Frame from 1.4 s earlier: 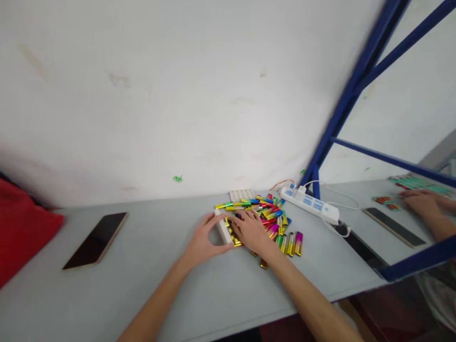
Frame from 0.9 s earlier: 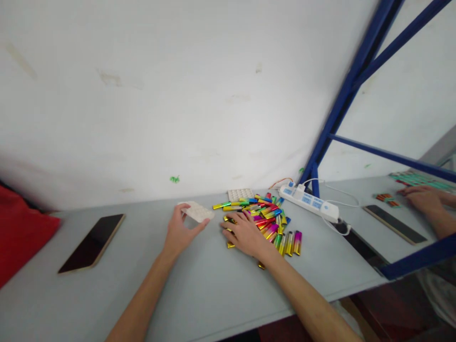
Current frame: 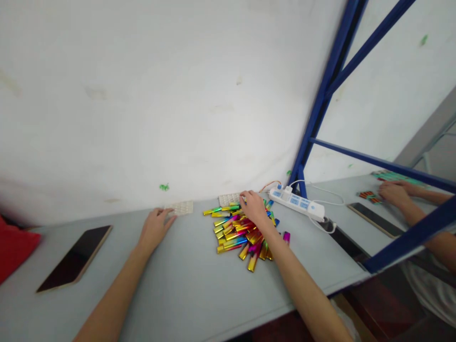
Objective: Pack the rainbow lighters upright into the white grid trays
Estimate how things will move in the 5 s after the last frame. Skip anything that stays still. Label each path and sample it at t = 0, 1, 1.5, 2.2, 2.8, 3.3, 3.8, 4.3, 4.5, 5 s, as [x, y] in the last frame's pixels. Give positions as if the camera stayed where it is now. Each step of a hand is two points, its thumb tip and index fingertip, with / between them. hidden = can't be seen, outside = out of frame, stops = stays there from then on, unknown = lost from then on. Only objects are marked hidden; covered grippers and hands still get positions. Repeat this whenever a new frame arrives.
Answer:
white grid tray: [231, 199] [231, 199] [209, 209] [193, 232] [193, 246] [200, 244] [196, 243] stops
blue-gold lighter: hidden hidden hidden hidden [268, 194] [243, 204] [207, 219] [197, 224] [198, 226] [188, 225]
left hand: [174, 219]/[171, 213] [184, 215]/[184, 211] [210, 225]/[197, 201] [192, 243]/[184, 223] [189, 260]/[190, 243] [197, 260]/[195, 237] [190, 260]/[189, 239] stops
right hand: [241, 198]/[240, 198] [244, 190]/[241, 190] [221, 197]/[220, 197] [273, 197]/[273, 193] [269, 198]/[267, 193] unknown

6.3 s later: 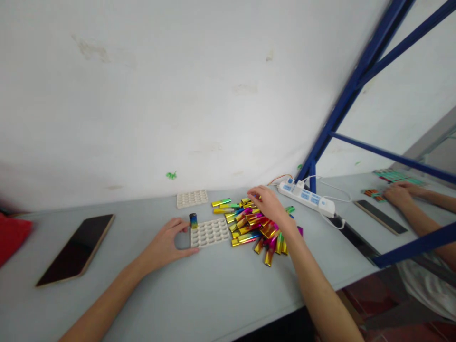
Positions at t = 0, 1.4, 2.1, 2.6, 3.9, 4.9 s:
green-gold lighter: [255, 197] [217, 219] [220, 212] [203, 220] [193, 218] [193, 218]
right hand: [246, 196]/[243, 197] [217, 201]/[216, 209] [212, 208]/[217, 219] [201, 222]/[207, 228] [237, 214]/[235, 215] [213, 203]/[224, 218]

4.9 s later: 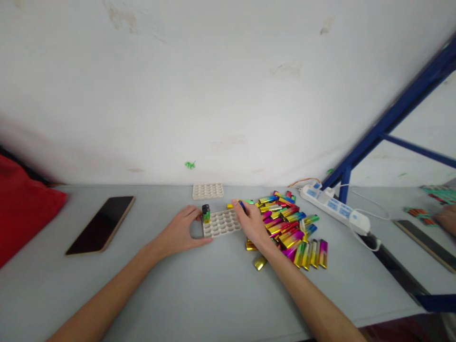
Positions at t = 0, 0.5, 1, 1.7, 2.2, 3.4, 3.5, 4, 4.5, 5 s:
blue-gold lighter: [242, 206] [238, 210] [219, 220] [208, 219] stops
silver-gold lighter: hidden hidden hidden hidden [237, 207] [247, 214] [247, 215] [243, 220] [231, 216] [216, 226]
right hand: [231, 200]/[240, 216] [229, 204]/[234, 215] [217, 218]/[221, 223] [217, 225]/[220, 220] [242, 211]/[239, 207] [235, 206]/[244, 221] [235, 208]/[244, 221] [232, 211]/[243, 224] [226, 214]/[233, 225] [215, 224]/[217, 227]

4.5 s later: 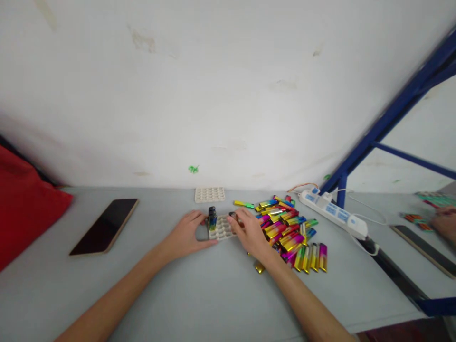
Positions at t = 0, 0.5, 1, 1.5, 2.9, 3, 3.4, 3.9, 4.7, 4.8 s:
silver-gold lighter: [234, 218] [219, 228] [212, 225] stops
green-gold lighter: [244, 204] [244, 204] [244, 204] [243, 203] [242, 216] [239, 216] [225, 229] [216, 229] [209, 234] [209, 234]
right hand: [228, 217]/[235, 228] [217, 227]/[218, 230] [223, 221]/[226, 223] [248, 206]/[245, 203] [230, 211]/[239, 224] [228, 211]/[235, 224] [219, 220]/[228, 232] [212, 232]/[216, 233] [259, 221]/[257, 218] [258, 223]/[257, 220]

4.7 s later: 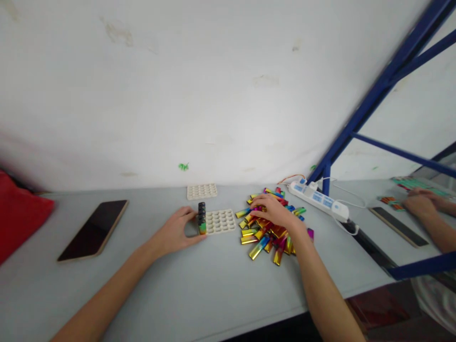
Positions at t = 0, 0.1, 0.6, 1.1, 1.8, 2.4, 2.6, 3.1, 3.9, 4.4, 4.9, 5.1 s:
magenta-gold lighter: hidden hidden [248, 196] [229, 210] [233, 212] [231, 214] [231, 216] [220, 211] [212, 208] stops
right hand: [251, 213]/[249, 210] [250, 215]/[249, 212] [244, 199]/[246, 201] [229, 201]/[229, 203] [220, 211]/[231, 225] [219, 211]/[231, 223] [221, 216]/[231, 226] [217, 211]/[223, 221] [224, 212]/[223, 209] [241, 206]/[240, 205] [236, 195]/[236, 207] [234, 198]/[233, 209]

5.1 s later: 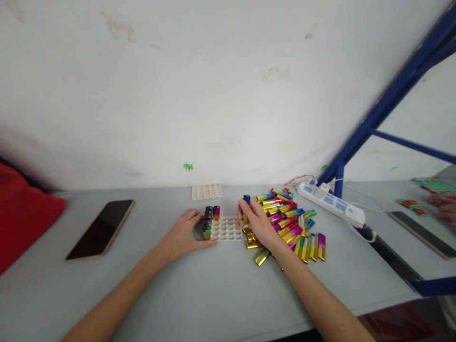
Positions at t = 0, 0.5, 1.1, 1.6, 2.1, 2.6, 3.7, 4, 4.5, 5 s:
blue-gold lighter: [246, 206] [243, 212] [227, 220] [217, 217] stops
red-gold lighter: hidden hidden hidden hidden hidden hidden [238, 208] [241, 217] [239, 221] [233, 217]
right hand: [239, 200]/[239, 210] [233, 206]/[243, 223] [220, 213]/[229, 225] [212, 221]/[217, 218] [215, 223]/[219, 221] [259, 225]/[255, 220] [230, 206]/[232, 218] [229, 212]/[238, 228] [226, 218]/[237, 230] [227, 215]/[230, 224]

